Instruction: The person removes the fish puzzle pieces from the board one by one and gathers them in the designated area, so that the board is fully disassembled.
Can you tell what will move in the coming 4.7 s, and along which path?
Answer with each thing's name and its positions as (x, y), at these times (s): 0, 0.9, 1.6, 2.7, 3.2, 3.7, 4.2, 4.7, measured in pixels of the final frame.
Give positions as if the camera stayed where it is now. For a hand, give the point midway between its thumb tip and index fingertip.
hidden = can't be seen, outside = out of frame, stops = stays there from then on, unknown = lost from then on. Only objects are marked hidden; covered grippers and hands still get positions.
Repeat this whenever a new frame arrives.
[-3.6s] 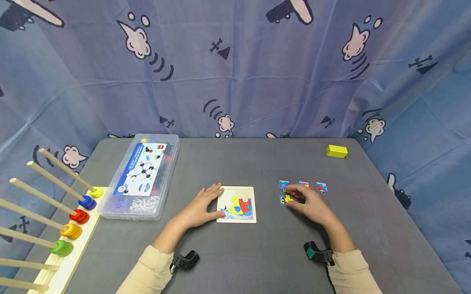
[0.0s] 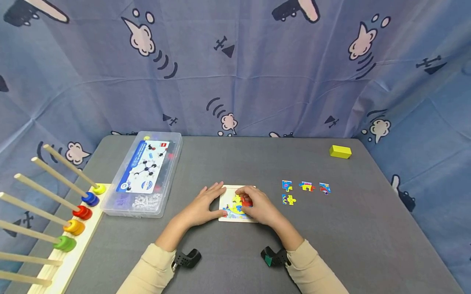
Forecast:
yellow fish-body puzzle piece: (238, 203) (237, 201) (256, 198) (308, 199) stops
right hand: (246, 200) (247, 198) (266, 195) (317, 196) (316, 199) (316, 199) (318, 196) (307, 196)

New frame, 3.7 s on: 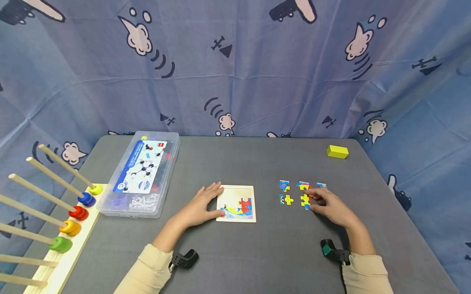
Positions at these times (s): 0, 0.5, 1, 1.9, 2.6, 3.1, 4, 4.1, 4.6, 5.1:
red fish-tail puzzle piece: (245, 203) (245, 203) (245, 203) (245, 203) (245, 203) (245, 204) (245, 203) (245, 203) (252, 198) (276, 197)
right hand: (314, 199) (315, 196) (305, 196) (269, 201) (252, 203) (251, 205) (253, 203) (253, 203) (259, 199) (283, 197)

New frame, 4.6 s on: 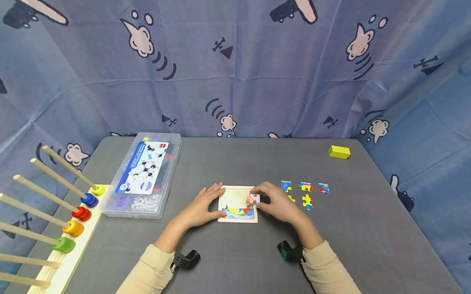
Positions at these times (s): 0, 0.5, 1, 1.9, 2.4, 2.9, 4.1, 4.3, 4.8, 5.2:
red fish-tail puzzle piece: (253, 198) (277, 197) (308, 200) (324, 203) stops
right hand: (261, 199) (285, 197) (315, 199) (332, 204) (332, 203) (328, 198) (244, 205) (238, 207) (234, 211) (235, 211)

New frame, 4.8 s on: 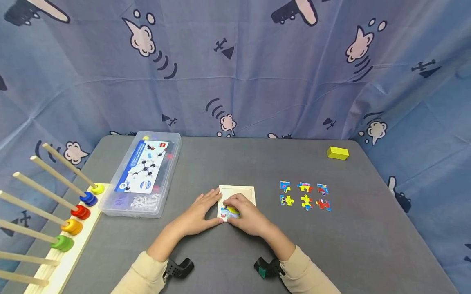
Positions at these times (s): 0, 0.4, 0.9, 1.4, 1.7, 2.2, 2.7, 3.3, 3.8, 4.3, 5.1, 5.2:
blue and yellow corner puzzle piece: (226, 212) (226, 212) (226, 212) (226, 212) (226, 212) (227, 210) (250, 207) (280, 209) (287, 212) stops
right hand: (233, 211) (234, 210) (234, 211) (235, 210) (233, 209) (235, 209) (257, 206) (286, 208) (294, 211) stops

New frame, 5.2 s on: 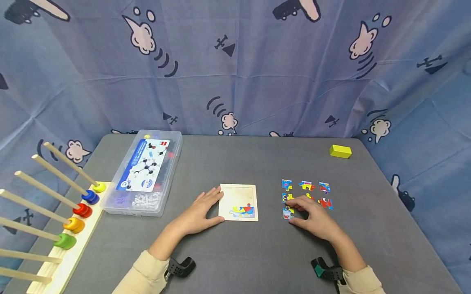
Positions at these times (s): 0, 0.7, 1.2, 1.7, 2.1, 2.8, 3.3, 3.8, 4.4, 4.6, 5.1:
yellow and blue fish-belly puzzle piece: (238, 212) (238, 212) (238, 212) (238, 212) (237, 212) (238, 212) (238, 212) (238, 211) (251, 210) (266, 209) (298, 211)
right hand: (294, 211) (280, 212) (257, 211) (245, 211) (245, 214) (245, 213) (246, 212) (245, 212) (259, 210) (273, 210) (303, 211)

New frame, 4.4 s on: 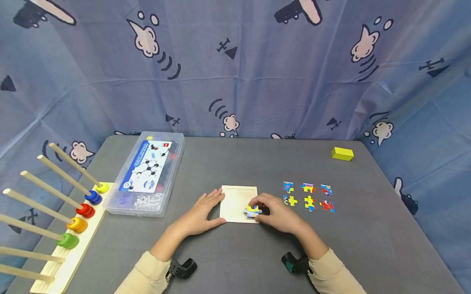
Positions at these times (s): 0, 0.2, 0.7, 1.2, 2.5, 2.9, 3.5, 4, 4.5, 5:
yellow and blue fish-belly puzzle piece: (252, 212) (268, 211) (299, 213) (313, 217) stops
right hand: (260, 212) (275, 212) (305, 213) (319, 217) (319, 215) (308, 213) (280, 213) (261, 209) (257, 212) (257, 212)

